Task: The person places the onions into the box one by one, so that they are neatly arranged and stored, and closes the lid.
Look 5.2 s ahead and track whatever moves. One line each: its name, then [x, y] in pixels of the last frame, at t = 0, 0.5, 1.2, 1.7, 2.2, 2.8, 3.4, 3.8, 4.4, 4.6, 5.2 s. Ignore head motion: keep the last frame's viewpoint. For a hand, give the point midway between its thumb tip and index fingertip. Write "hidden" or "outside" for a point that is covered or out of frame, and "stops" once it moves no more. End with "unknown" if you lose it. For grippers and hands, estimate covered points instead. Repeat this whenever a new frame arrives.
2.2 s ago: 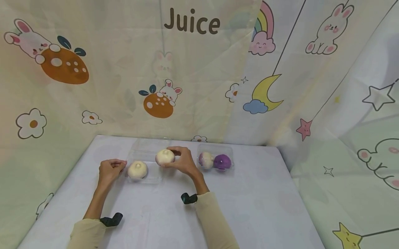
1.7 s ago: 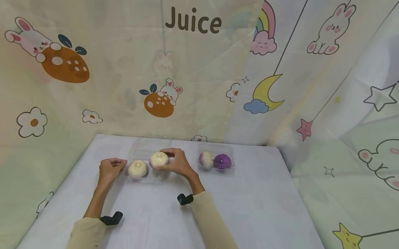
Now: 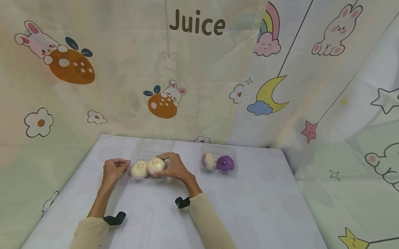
right hand: [155, 167] [155, 167] [154, 171] [155, 175] [155, 174] [156, 175] [156, 167] [159, 157] [174, 148] stops

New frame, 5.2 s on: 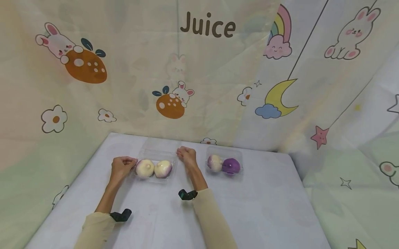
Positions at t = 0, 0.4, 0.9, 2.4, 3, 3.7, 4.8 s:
left hand: [136, 163] [136, 162] [136, 162] [131, 167] [131, 171] [132, 172] [133, 176]
right hand: [181, 148] [181, 144] [178, 143] [170, 161] [171, 159] [172, 177] [168, 181]

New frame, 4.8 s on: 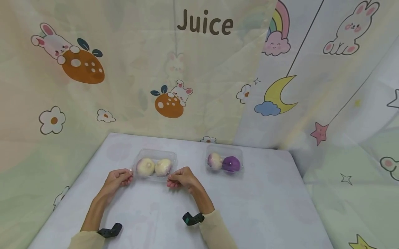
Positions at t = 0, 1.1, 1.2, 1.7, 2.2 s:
white onion with purple tinge: [163, 167] [166, 164] [167, 162] [173, 157] [174, 156]
clear plastic box with hinged lid: [155, 166] [158, 162] [159, 161] [165, 156] [166, 155]
left hand: [133, 176] [137, 172] [139, 170] [146, 163] [146, 162]
right hand: [168, 180] [172, 176] [174, 174] [180, 167] [180, 167]

